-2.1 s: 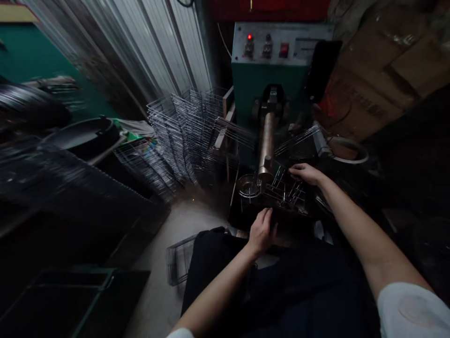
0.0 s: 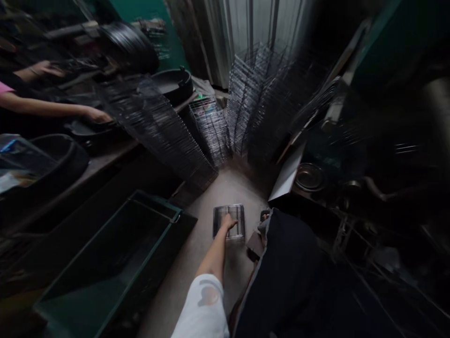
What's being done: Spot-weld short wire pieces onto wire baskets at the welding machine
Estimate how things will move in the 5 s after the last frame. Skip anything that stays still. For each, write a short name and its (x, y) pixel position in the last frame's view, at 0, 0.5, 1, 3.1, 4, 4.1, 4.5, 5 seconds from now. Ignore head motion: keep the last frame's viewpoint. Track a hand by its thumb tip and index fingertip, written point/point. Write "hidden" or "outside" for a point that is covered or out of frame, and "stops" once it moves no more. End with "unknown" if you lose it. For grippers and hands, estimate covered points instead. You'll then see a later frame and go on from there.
rectangular wire basket: hidden (359, 289) (353, 285) (374, 322) hidden hidden outside outside

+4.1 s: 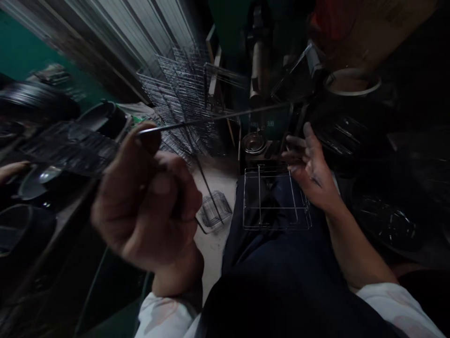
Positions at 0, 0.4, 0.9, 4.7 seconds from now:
bent wire frame: (211, 150) (279, 195) (277, 198) hidden
left hand: (185, 182)/(169, 132) (247, 180)/(248, 166) (247, 188)/(248, 176) (250, 203)/(243, 182)
right hand: (291, 164)/(308, 127) (303, 174)/(302, 161) (303, 189)/(301, 173) (394, 132)/(387, 129)

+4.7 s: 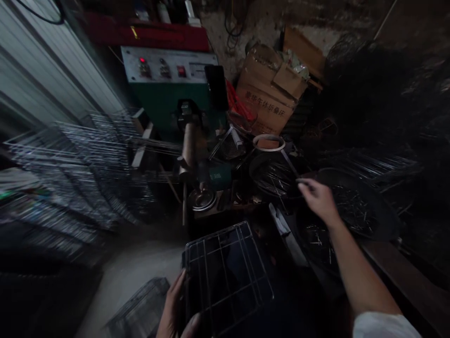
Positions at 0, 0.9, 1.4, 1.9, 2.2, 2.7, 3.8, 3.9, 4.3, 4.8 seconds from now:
rectangular wire basket: (226, 274) (228, 285) (229, 279) (230, 278) (230, 275) (233, 281) (236, 243) (236, 238) (233, 241) (238, 241)
left hand: (194, 309)/(184, 273) (182, 293)/(183, 272) (188, 293)/(188, 273) (189, 299)/(189, 274) outside/(188, 281) (181, 280)/(184, 232) unknown
right hand: (299, 187)/(296, 183) (267, 272)/(264, 251) (267, 275)/(261, 257) (267, 280)/(262, 260) (270, 304)/(263, 261) (272, 310)/(266, 265) (350, 220)/(347, 214) (351, 222)/(347, 216) (345, 216)/(345, 215) (350, 203)/(355, 209)

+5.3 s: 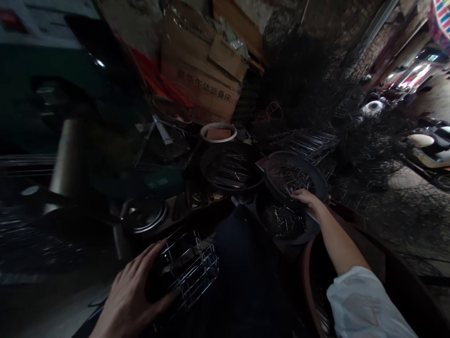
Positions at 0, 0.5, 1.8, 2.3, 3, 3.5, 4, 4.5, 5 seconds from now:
rectangular wire basket: (184, 270) (173, 283) (116, 282) (103, 281) (93, 282) (86, 279) (88, 274) (98, 262) (95, 256)
bunch of short wire pieces: (294, 194) (301, 193) (166, 250) (150, 260) (144, 260) (138, 253) (134, 254) (136, 238) (135, 232)
left hand: (174, 281)/(164, 240) (169, 290)/(156, 248) (128, 293)/(121, 252) (123, 292)/(114, 253) (111, 288)/(105, 246) (105, 282)/(101, 241) (103, 280)/(101, 239) (103, 262)/(101, 226) (101, 260)/(99, 224)
right hand: (288, 194)/(293, 198) (295, 193)/(298, 197) (149, 261)/(139, 263) (148, 264)/(122, 266) (137, 260)/(111, 263) (129, 255)/(103, 257) (125, 256)/(102, 257) (123, 239)/(107, 241) (117, 237)/(119, 233)

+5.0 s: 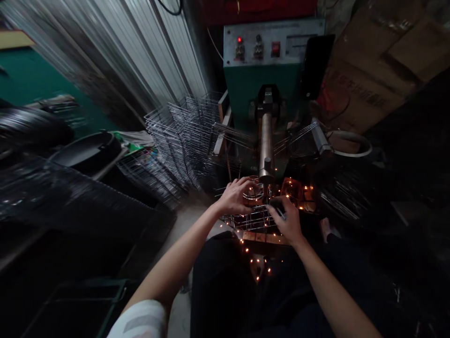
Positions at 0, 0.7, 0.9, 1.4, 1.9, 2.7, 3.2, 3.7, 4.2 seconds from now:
rectangular wire basket: (252, 208) (252, 210) (248, 208) (250, 204) (251, 203) (243, 199) (281, 231) (293, 220) (290, 215)
bunch of short wire pieces: (278, 210) (277, 209) (276, 206) (280, 206) (278, 203) (287, 221) (272, 241) (277, 232) (274, 228)
left hand: (250, 212)/(256, 188) (250, 209)/(256, 186) (248, 207)/(256, 182) (250, 201)/(256, 182) (250, 200)/(256, 180) (226, 216)/(220, 187) (268, 244)/(259, 216) (277, 236)/(268, 211) (276, 234)/(265, 210)
right hand: (269, 206)/(269, 204) (269, 204)/(271, 206) (270, 204)/(271, 204) (272, 201)/(272, 202) (270, 199)/(269, 201) (282, 228)/(286, 227) (272, 241)/(265, 239) (285, 235)/(269, 229) (281, 232)/(267, 228)

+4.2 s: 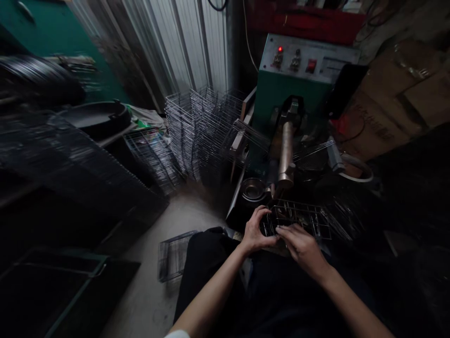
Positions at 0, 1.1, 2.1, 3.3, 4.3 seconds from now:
rectangular wire basket: (297, 222) (289, 210) (271, 203) (280, 226) (292, 217)
bunch of short wire pieces: (280, 231) (278, 208) (295, 204) (275, 241) (277, 221)
left hand: (278, 237)/(271, 212) (273, 214)/(268, 196) (256, 217)/(245, 186) (260, 240)/(255, 214) (274, 229)/(270, 205)
right hand: (286, 236)/(274, 229) (278, 211)/(272, 208) (292, 205)/(289, 203) (274, 241)/(269, 243) (282, 227)/(270, 220)

